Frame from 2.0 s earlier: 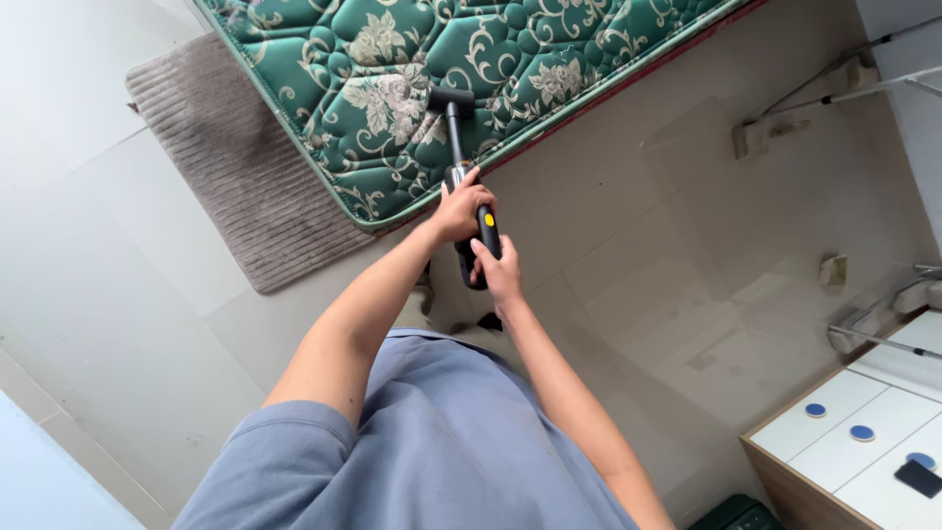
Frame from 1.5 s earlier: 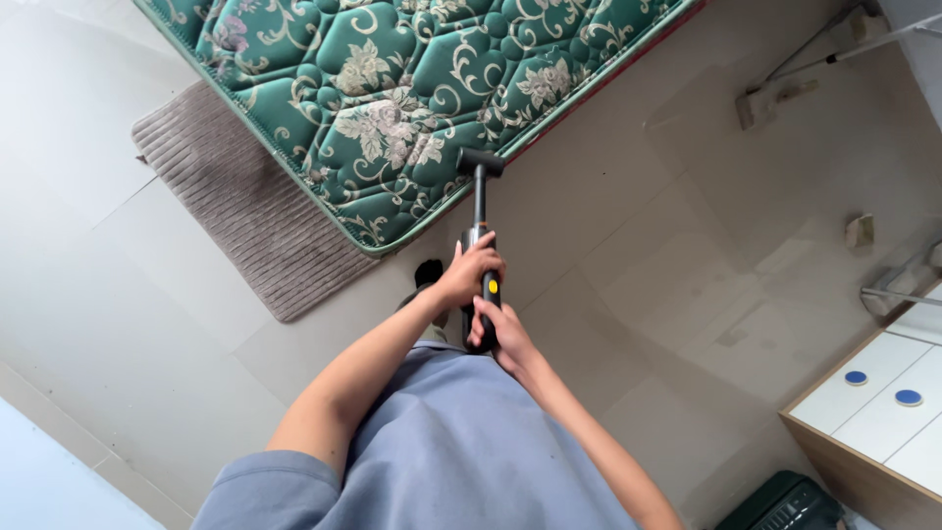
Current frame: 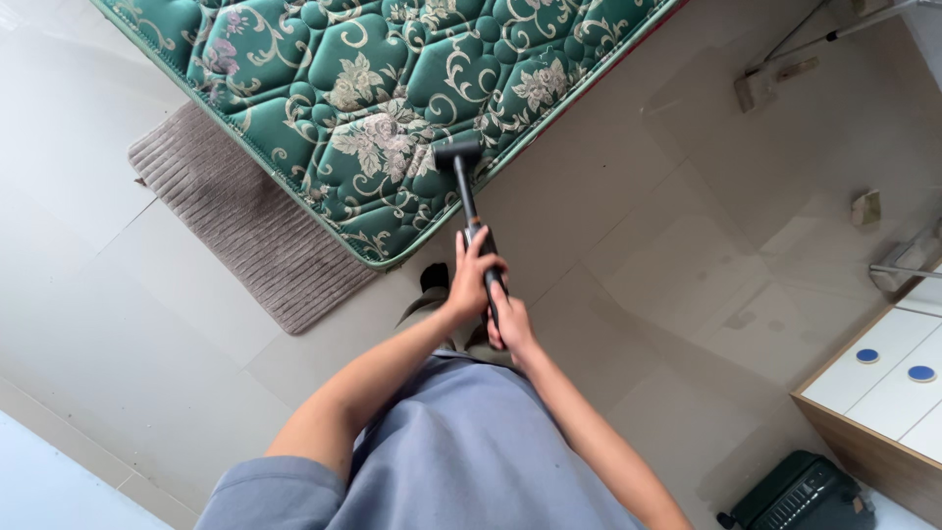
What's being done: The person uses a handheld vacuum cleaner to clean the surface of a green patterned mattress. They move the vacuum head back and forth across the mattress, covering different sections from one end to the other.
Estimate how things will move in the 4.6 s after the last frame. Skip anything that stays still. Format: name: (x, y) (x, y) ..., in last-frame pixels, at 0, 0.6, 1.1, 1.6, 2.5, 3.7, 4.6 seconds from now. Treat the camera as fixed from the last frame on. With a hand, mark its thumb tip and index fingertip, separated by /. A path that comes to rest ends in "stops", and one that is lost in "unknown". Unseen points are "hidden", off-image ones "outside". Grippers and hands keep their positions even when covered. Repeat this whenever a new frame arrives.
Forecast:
black handheld vacuum cleaner: (478, 237) (489, 203) (536, 125) (554, 97) (508, 221) (606, 62) (538, 170)
left hand: (499, 282)/(503, 269) (503, 245)/(510, 237) (546, 172)/(552, 165) (562, 142)/(570, 134) (513, 266)/(519, 260) (606, 111)/(615, 104) (533, 211)/(544, 208)
right hand: (498, 285)/(492, 314) (505, 243)/(493, 270) (560, 160)/(542, 190) (579, 131)/(563, 162) (519, 265)/(500, 290) (629, 97)/(608, 118) (544, 210)/(523, 231)

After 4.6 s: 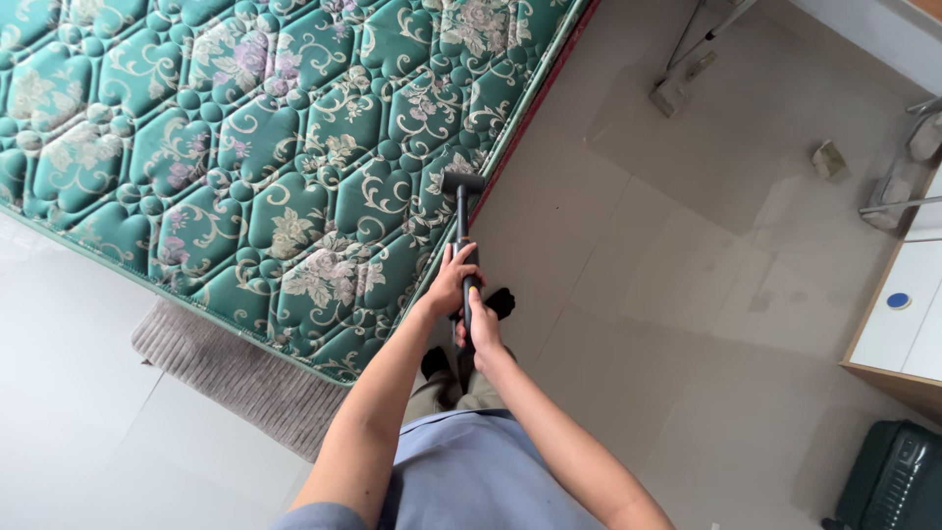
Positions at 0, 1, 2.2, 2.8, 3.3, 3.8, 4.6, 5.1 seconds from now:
black handheld vacuum cleaner: (462, 253) (488, 185) (518, 63) (547, 35) (554, 41) (483, 124) (493, 108) (544, 14)
left hand: (474, 289)/(482, 283) (505, 222)/(510, 213) (565, 70)/(558, 70) (581, 10)/(578, 12) outside/(575, 2) (495, 81)/(490, 85) (494, 66)/(490, 74) outside
right hand: (475, 289)/(464, 313) (512, 208)/(500, 233) (562, 55)/(574, 80) (583, 4)/(608, 10) outside (501, 84)/(523, 69) (538, 44)/(527, 50) outside

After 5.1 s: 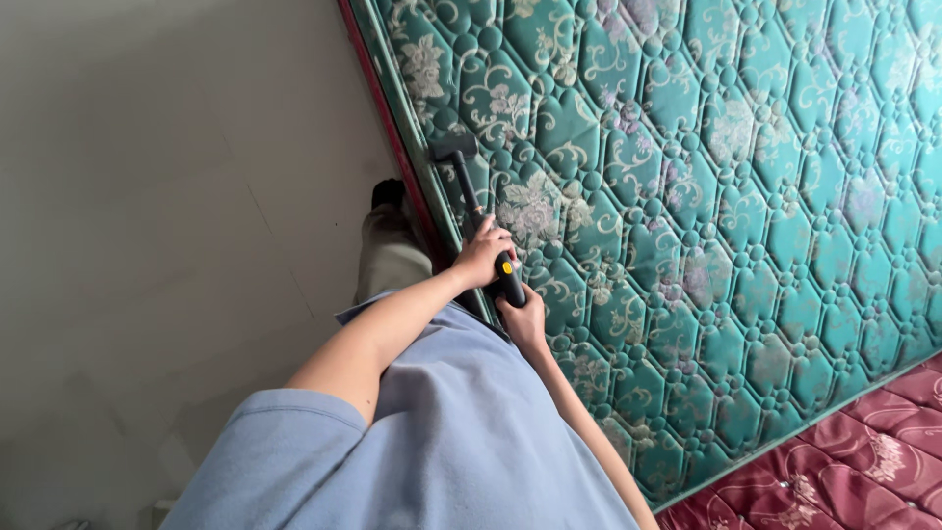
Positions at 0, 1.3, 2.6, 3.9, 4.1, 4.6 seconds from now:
black handheld vacuum cleaner: (484, 228) (453, 107) (483, 242) (499, 244) (508, 276) (515, 304)
left hand: (516, 269)/(509, 262) (477, 155)/(483, 150) (511, 270)/(510, 266) (520, 286)/(519, 280) (536, 316)/(533, 311) (544, 345)/(539, 339)
right hand: (499, 299)/(502, 296) (468, 178)/(472, 177) (501, 312)/(503, 306) (501, 317)/(507, 318) (517, 352)/(520, 350) (529, 380)/(532, 374)

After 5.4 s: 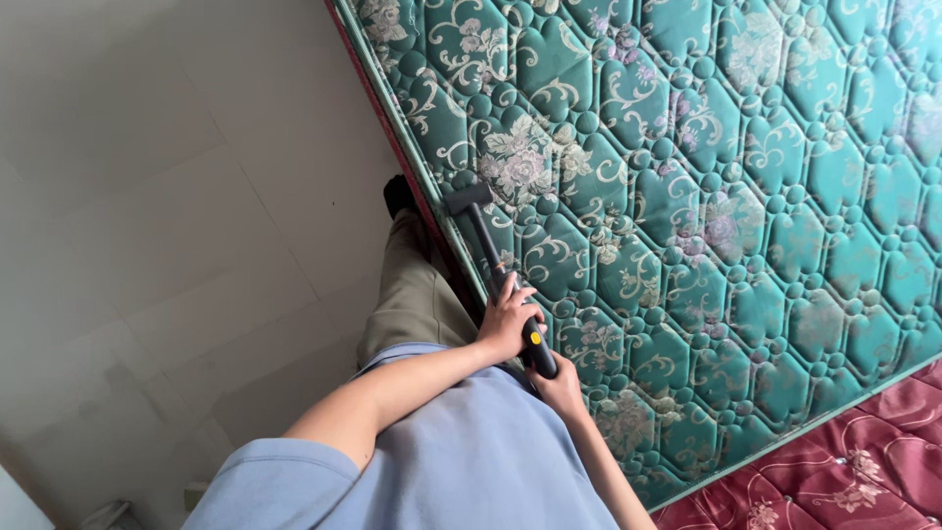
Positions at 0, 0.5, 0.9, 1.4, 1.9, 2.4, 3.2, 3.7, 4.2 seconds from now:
black handheld vacuum cleaner: (505, 284) (462, 191) (494, 244) (491, 231) (510, 233) (514, 238) (523, 307) (483, 236) (500, 310)
left hand: (544, 327)/(537, 320) (500, 231)/(494, 226) (529, 286)/(524, 280) (524, 276)/(519, 269) (545, 280)/(541, 274) (544, 282)/(542, 275) (557, 358)/(552, 349) (512, 280)/(507, 270) (530, 367)/(525, 353)
right hand: (528, 369)/(535, 365) (482, 272)/(491, 267) (510, 329)/(517, 322) (505, 313)/(509, 310) (527, 318)/(530, 315) (526, 313)/(529, 318) (539, 392)/(542, 391) (492, 314)/(501, 303) (506, 392)/(509, 387)

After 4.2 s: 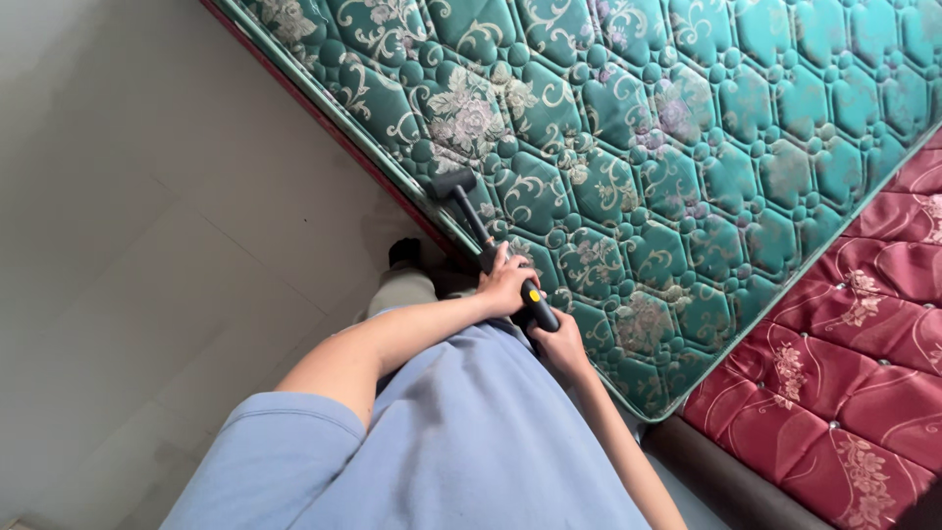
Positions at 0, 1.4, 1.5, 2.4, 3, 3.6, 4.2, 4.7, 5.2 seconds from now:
black handheld vacuum cleaner: (499, 259) (576, 322) (566, 312) (566, 311) (518, 244) (587, 338) (571, 313) (624, 385) (576, 322)
left hand: (543, 300)/(534, 290) (622, 351)/(613, 344) (611, 340)/(603, 334) (613, 337)/(604, 333) (551, 266)/(550, 260) (630, 371)/(621, 363) (608, 340)/(599, 333) (655, 426)/(659, 409) (599, 353)/(608, 343)
right hand: (529, 329)/(530, 324) (616, 382)/(618, 378) (605, 371)/(608, 368) (612, 371)/(613, 364) (555, 304)/(554, 300) (623, 401)/(624, 398) (606, 375)/(606, 363) (665, 452)/(663, 447) (612, 387)/(609, 372)

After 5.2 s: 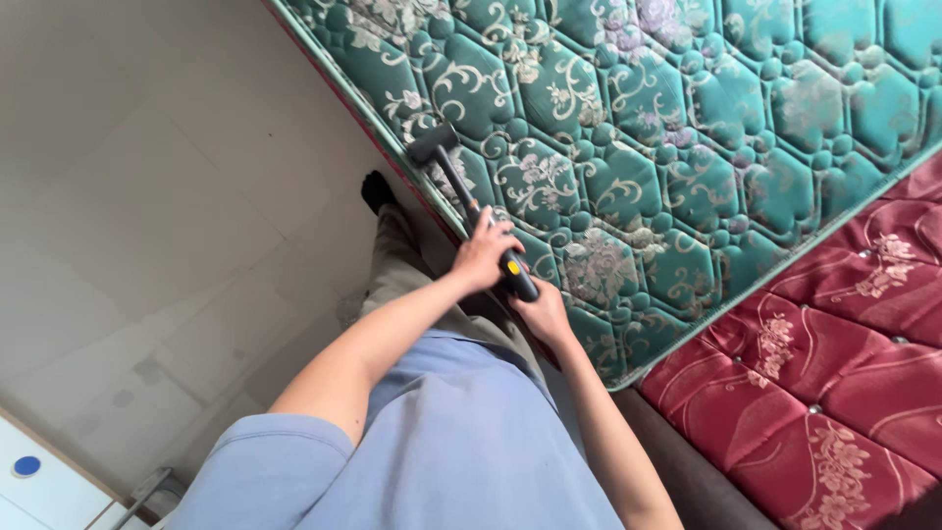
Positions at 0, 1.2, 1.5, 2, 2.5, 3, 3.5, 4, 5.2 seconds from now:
black handheld vacuum cleaner: (481, 221) (515, 331) (516, 332) (551, 314) (498, 328) (534, 297) (543, 340) (553, 348) (584, 414)
left hand: (508, 264)/(519, 252) (473, 371)/(492, 380) (471, 355)/(486, 369) (506, 351)/(524, 348) (451, 363)/(478, 371) (504, 341)/(515, 334) (497, 362)/(507, 369) (512, 365)/(528, 373) (550, 434)/(562, 437)
right hand: (511, 301)/(515, 285) (459, 389)/(460, 399) (457, 366)/(453, 373) (486, 344)/(483, 350) (441, 380)/(440, 385) (473, 333)/(468, 341) (482, 361)/(476, 365) (493, 358)/(485, 364) (541, 442)/(534, 448)

